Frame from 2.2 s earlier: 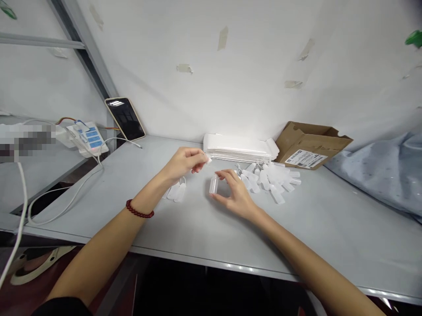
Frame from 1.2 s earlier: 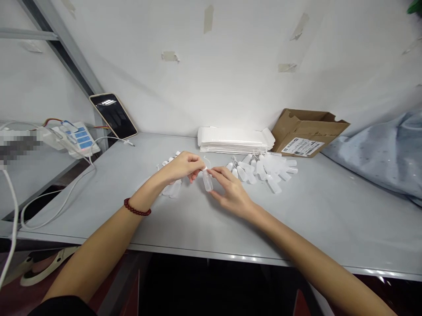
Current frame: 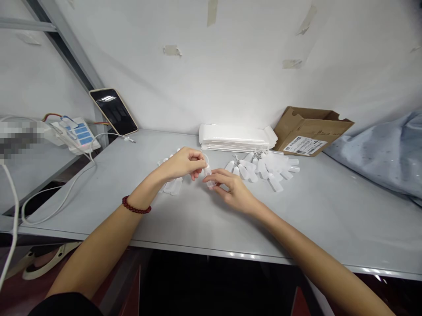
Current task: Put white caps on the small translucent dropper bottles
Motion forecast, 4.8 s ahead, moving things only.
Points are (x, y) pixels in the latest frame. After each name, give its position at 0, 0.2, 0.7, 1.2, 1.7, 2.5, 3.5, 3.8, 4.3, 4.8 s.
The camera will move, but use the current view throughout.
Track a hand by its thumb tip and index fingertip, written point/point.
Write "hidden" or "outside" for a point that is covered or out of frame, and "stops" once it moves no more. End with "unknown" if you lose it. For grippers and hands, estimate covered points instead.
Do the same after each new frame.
small translucent dropper bottle: (209, 178) (212, 179) (220, 177) (220, 174) (221, 174) (225, 178) (225, 179) (229, 176) (265, 158) (267, 159)
small white cap: (205, 166) (208, 168) (213, 169) (212, 169) (213, 169) (216, 172) (217, 172) (221, 170) hidden hidden
left hand: (208, 166)/(205, 171) (209, 166)/(207, 171) (214, 167)/(214, 171) (216, 168)/(206, 178) (217, 169)/(206, 178) (218, 169)/(205, 179) (220, 169)/(209, 182) (222, 167)/(214, 179) (181, 148)/(183, 152) (175, 155)/(177, 151)
right hand: (214, 186)/(202, 184) (214, 188)/(207, 183) (218, 174)/(221, 169) (217, 176)/(221, 171) (217, 175)/(222, 173) (220, 172)/(226, 174) (222, 168)/(218, 181) (228, 163)/(229, 175) (258, 154)/(262, 152) (261, 153)/(264, 155)

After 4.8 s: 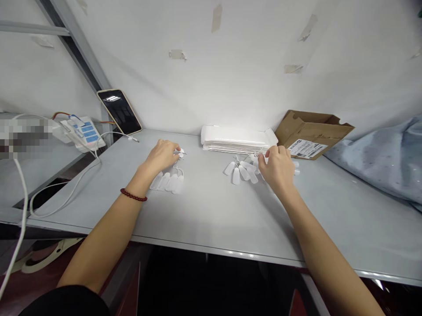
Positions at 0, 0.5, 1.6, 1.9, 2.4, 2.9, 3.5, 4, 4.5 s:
small translucent dropper bottle: (179, 184) (179, 184) (176, 184) (187, 177) (213, 175) (217, 176) stops
small white cap: hidden hidden (185, 147) (186, 145) (210, 160) (214, 162) (214, 161) (214, 162) (215, 165)
left hand: (177, 154)/(179, 151) (183, 156)/(185, 156) (185, 145)/(188, 144) (188, 146)/(190, 145) (213, 161)/(213, 160) (218, 162)/(217, 160) (216, 161)/(215, 158) (215, 161)/(213, 161) (217, 164)/(214, 161)
right hand: (261, 155)/(264, 157) (249, 158)/(251, 163) (174, 196)/(182, 177) (186, 186)/(191, 170) (213, 186)/(211, 165) (216, 187)/(212, 163) (218, 185)/(212, 166) (219, 184)/(215, 167) (217, 184)/(217, 179)

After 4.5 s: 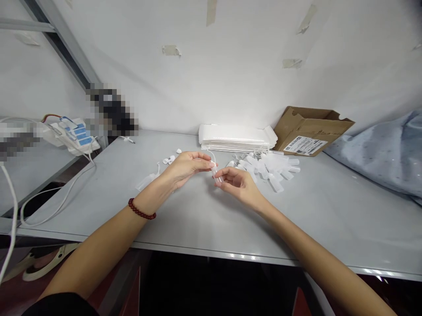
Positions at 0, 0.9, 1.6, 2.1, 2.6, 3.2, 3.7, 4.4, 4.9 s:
small translucent dropper bottle: (217, 176) (219, 176) (220, 177) (221, 177) (218, 178) (220, 177) (221, 177) (223, 176) (226, 179)
small white cap: (214, 165) (216, 166) (214, 171) (215, 170) (212, 173) (213, 171) (215, 172) stops
left hand: (216, 165)/(213, 161) (216, 168)/(217, 163) (219, 169)/(213, 176) (217, 170)/(218, 172) (215, 175)/(217, 175) (218, 170)/(215, 177) (218, 171)/(215, 178) (220, 170)/(214, 180) (221, 175)/(222, 176)
right hand: (217, 184)/(216, 179) (218, 179)/(220, 169) (219, 181)/(217, 173) (218, 180)/(219, 172) (216, 182)/(216, 174) (219, 181)/(216, 173) (218, 180)/(218, 173) (220, 175)/(218, 175) (223, 171)/(220, 176)

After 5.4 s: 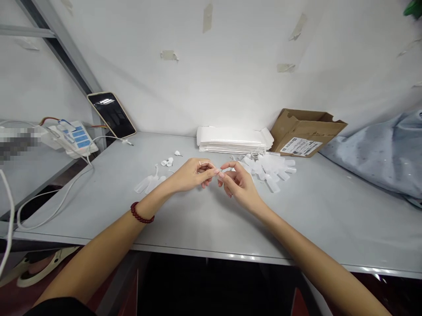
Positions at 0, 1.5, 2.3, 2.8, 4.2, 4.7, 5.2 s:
small translucent dropper bottle: hidden (169, 187) (169, 187) (170, 187) (214, 177) stops
small white cap: hidden (170, 160) (173, 150) (172, 145) (212, 163) (211, 164) (209, 166)
left hand: (221, 172)/(218, 177) (172, 164)/(168, 164) (177, 153)/(177, 155) (173, 146)/(174, 146) (213, 164)/(215, 160) (214, 162)/(213, 161) (212, 163)/(211, 161)
right hand: (220, 172)/(222, 169) (251, 156)/(256, 154) (200, 184)/(200, 175) (161, 199)/(171, 176) (212, 187)/(207, 165) (214, 184)/(209, 163) (214, 186)/(210, 180)

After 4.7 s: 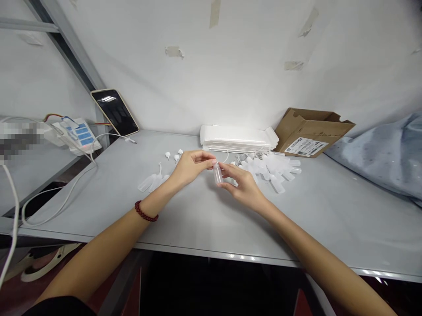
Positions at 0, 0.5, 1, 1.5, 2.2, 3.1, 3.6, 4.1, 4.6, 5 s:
small white cap: (216, 163) (213, 165) (217, 167) (216, 169) (218, 172) (218, 171) (216, 169) stops
left hand: (219, 161)/(217, 160) (217, 162)/(216, 160) (219, 166)/(215, 164) (219, 161)/(212, 157) (219, 169)/(216, 164) (220, 168)/(218, 171) (218, 165)/(207, 177) (218, 164)/(212, 176) (217, 163)/(215, 171) (214, 150)/(205, 173)
right hand: (218, 183)/(213, 163) (219, 185)/(214, 179) (221, 175)/(228, 176) (221, 176)/(228, 173) (222, 175)/(228, 173) (223, 175)/(232, 174) (219, 179)/(229, 178) (222, 176)/(231, 175) (225, 175)/(216, 168) (222, 177)/(216, 169)

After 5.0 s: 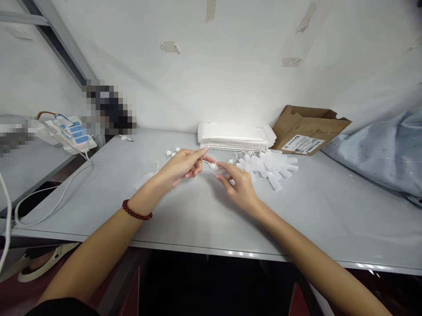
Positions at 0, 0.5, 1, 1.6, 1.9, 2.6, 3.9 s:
small translucent dropper bottle: (221, 170) (222, 173) (222, 175) (222, 175) (224, 175) (253, 156) hidden
small white cap: (213, 166) (215, 168) (214, 170) (215, 169) (218, 171) (246, 150) hidden
small white cap: (173, 154) (173, 154) (173, 154) (173, 154) (173, 154) hidden (174, 140)
left hand: (211, 148)/(202, 171) (219, 166)/(215, 170) (218, 172)/(217, 172) (218, 167)/(215, 170) (219, 171)/(217, 172) (174, 152)/(174, 152) (180, 142)/(177, 139)
right hand: (219, 175)/(213, 166) (219, 175)/(213, 167) (221, 172)/(224, 168) (218, 173)/(227, 167) (221, 172)/(227, 168) (248, 155)/(250, 154) (171, 191)/(174, 175)

